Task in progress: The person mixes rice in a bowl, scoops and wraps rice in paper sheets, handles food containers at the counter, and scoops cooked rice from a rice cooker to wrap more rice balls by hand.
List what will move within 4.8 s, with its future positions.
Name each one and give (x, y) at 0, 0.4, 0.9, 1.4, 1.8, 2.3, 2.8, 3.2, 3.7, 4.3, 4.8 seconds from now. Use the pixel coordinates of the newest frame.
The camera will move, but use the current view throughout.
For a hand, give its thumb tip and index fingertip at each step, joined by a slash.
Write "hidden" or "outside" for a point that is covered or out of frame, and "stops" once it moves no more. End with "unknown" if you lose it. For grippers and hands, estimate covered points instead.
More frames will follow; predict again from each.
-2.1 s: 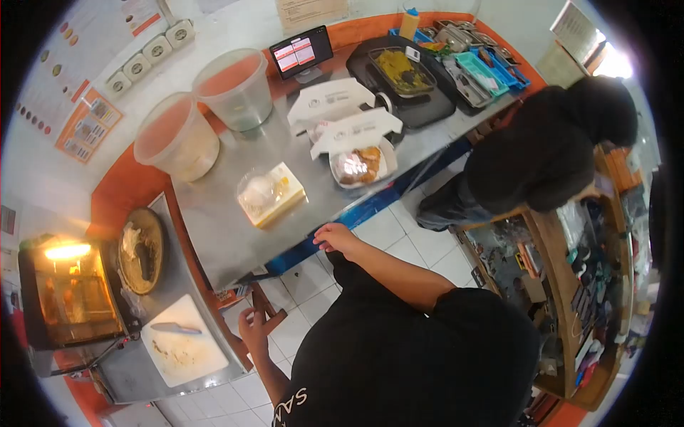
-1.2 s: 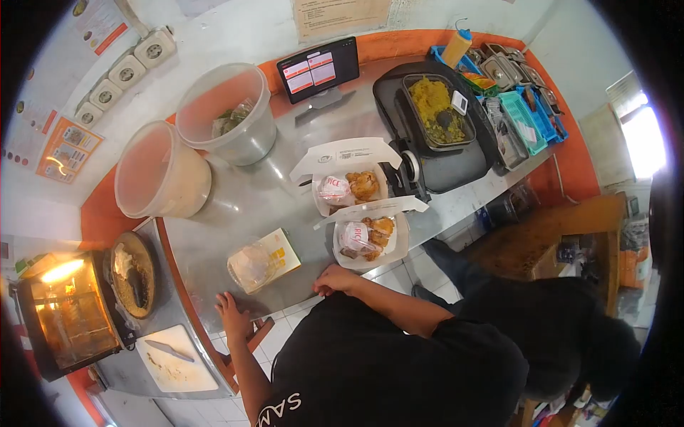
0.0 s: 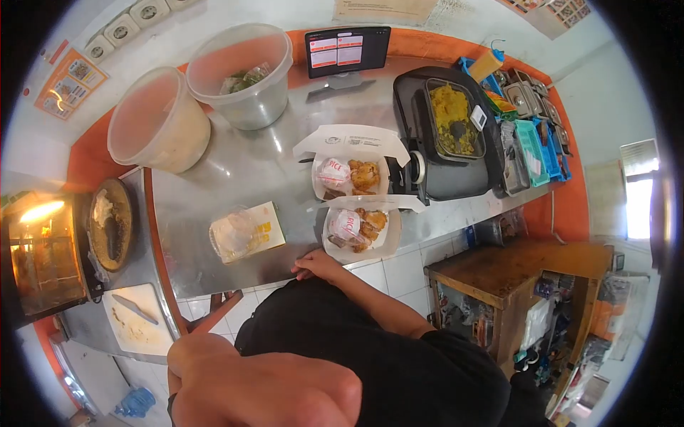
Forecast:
left hand: outside outside outside (191, 352)/(181, 334) (199, 321)/(191, 305) (190, 318)/(182, 303) (193, 305)/(186, 288) (195, 319)/(188, 303) outside/(206, 422) outside outside
right hand: (296, 262)/(294, 269) (295, 261)/(294, 268) (296, 261)/(294, 267) (331, 157)/(317, 144) (367, 53)/(384, 41) (367, 66)/(369, 62) (393, 56)/(392, 55) (330, 69)/(323, 58) (196, 409)/(188, 405) outside (138, 422)/(139, 420)

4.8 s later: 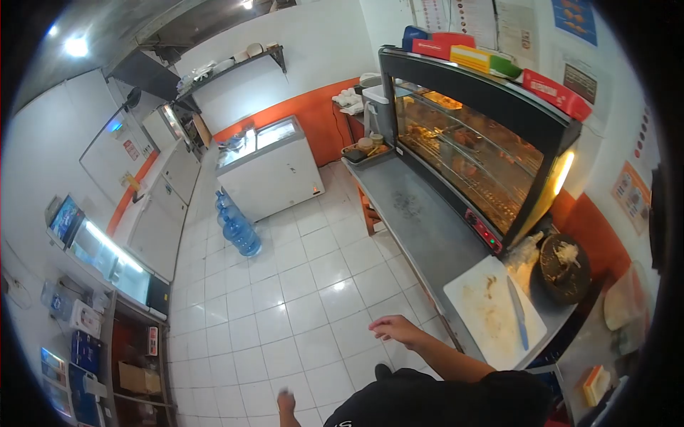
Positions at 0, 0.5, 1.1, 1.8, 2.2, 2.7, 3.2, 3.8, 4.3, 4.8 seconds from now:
pink rice scoop: hidden hidden hidden (375, 89) (375, 89) (375, 89) (376, 89) (387, 79) (378, 85) (371, 83)
left hand: (295, 394)/(291, 390) (256, 330)/(256, 329) (254, 203)/(254, 203) (268, 190)/(269, 193) (297, 124)/(299, 127) (340, 92)/(342, 92) (351, 87)/(353, 88) (350, 82)/(360, 78) stops
right hand: (375, 328)/(372, 328) (304, 252)/(303, 256) (308, 175)/(306, 177) (300, 127)/(299, 129) (330, 76)/(331, 76) (371, 84)/(373, 86) (373, 92)/(377, 93) (387, 81)/(390, 80) (379, 87)/(382, 87) (372, 85)/(374, 85)

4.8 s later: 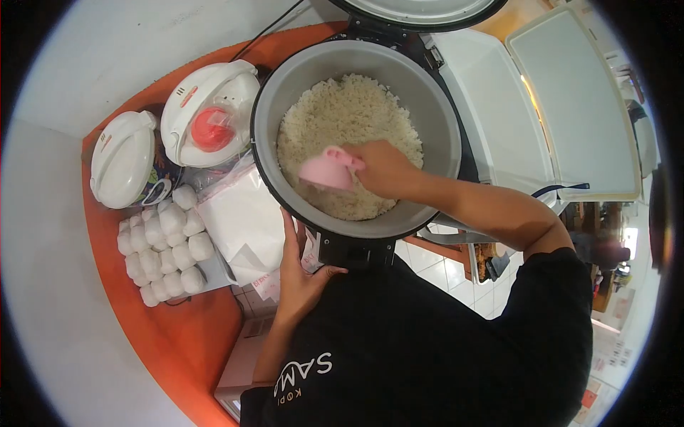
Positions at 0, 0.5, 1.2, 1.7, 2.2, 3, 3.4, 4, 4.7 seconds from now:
pink rice scoop: (332, 169) (335, 147) (326, 183) (335, 128) (260, 222) (293, 163) (380, 147) stops
white rice wrapping paper sheet: (245, 222) (245, 222) (245, 222) (245, 222) (245, 222) (245, 222) (255, 230) (253, 233) (239, 247)
molded portion of white rice: hidden hidden hidden (309, 126) (270, 189) (244, 236) stops
left hand: (342, 267)/(284, 209) (348, 266)/(287, 208) (346, 266)/(284, 209) (264, 246)/(242, 215) (244, 268)/(223, 229) (229, 222)/(220, 205) (229, 218)/(223, 200) (219, 202)/(218, 200) (227, 225)/(226, 221)
right hand: (358, 171)/(344, 160) (359, 146)/(353, 136) (355, 194)/(356, 194) (335, 162)/(332, 162) (257, 250)/(249, 234) (250, 267)/(261, 210) (344, 229)/(358, 191) (264, 268)/(256, 249) (245, 248)/(237, 237)

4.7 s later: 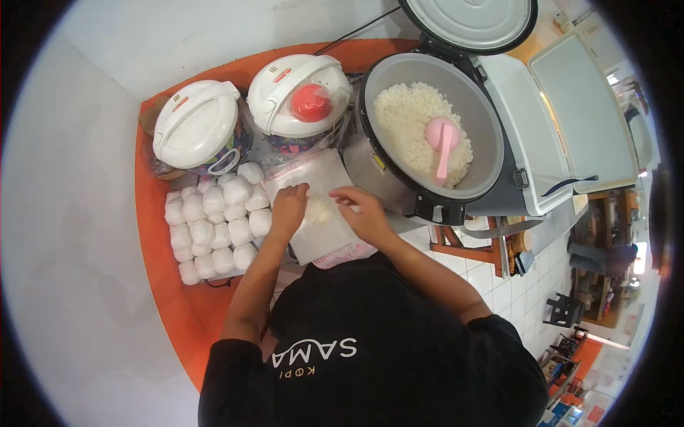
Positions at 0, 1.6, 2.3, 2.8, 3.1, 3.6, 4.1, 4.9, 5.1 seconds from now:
white rice wrapping paper sheet: (320, 213) (322, 225) (320, 219) (321, 217) (323, 214) (322, 214) (312, 214) (265, 249) (267, 247)
left hand: (304, 196)/(304, 192) (317, 218)/(310, 209) (302, 208)/(301, 206) (304, 220)/(306, 212) (307, 217)/(308, 213) (307, 218)/(307, 216) (301, 226)/(304, 220) (266, 270)/(253, 253) (266, 267)/(256, 249)
right hand: (340, 204)/(333, 194) (328, 221)/(330, 215) (341, 206)/(341, 204) (344, 221)/(338, 209) (346, 210)/(343, 202) (334, 205)/(343, 203) (304, 223)/(320, 200) (262, 249)/(271, 229) (277, 235)/(278, 224)

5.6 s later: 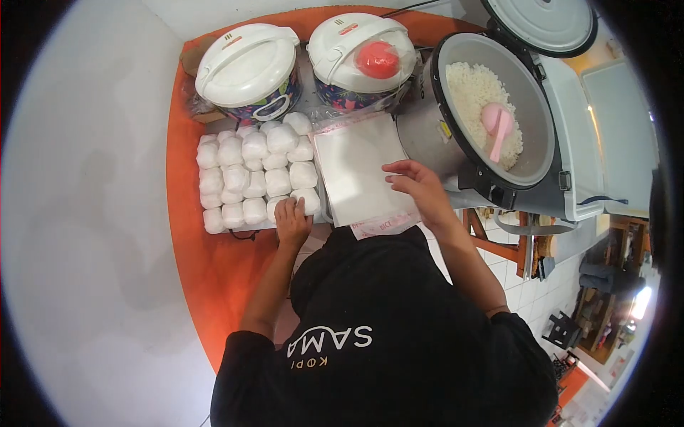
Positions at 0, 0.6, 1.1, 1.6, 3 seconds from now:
pink rice scoop: (499, 124) (497, 122) (513, 89) (455, 76) (493, 84)
left hand: (308, 212)/(301, 197) (300, 219)/(297, 195) (422, 202)/(415, 157) (485, 202)/(454, 138) (439, 178)/(420, 134)
right hand: (395, 179)/(389, 167) (500, 132)/(509, 127) (523, 94)/(527, 94) (481, 83)/(479, 76) (513, 100)/(505, 100)

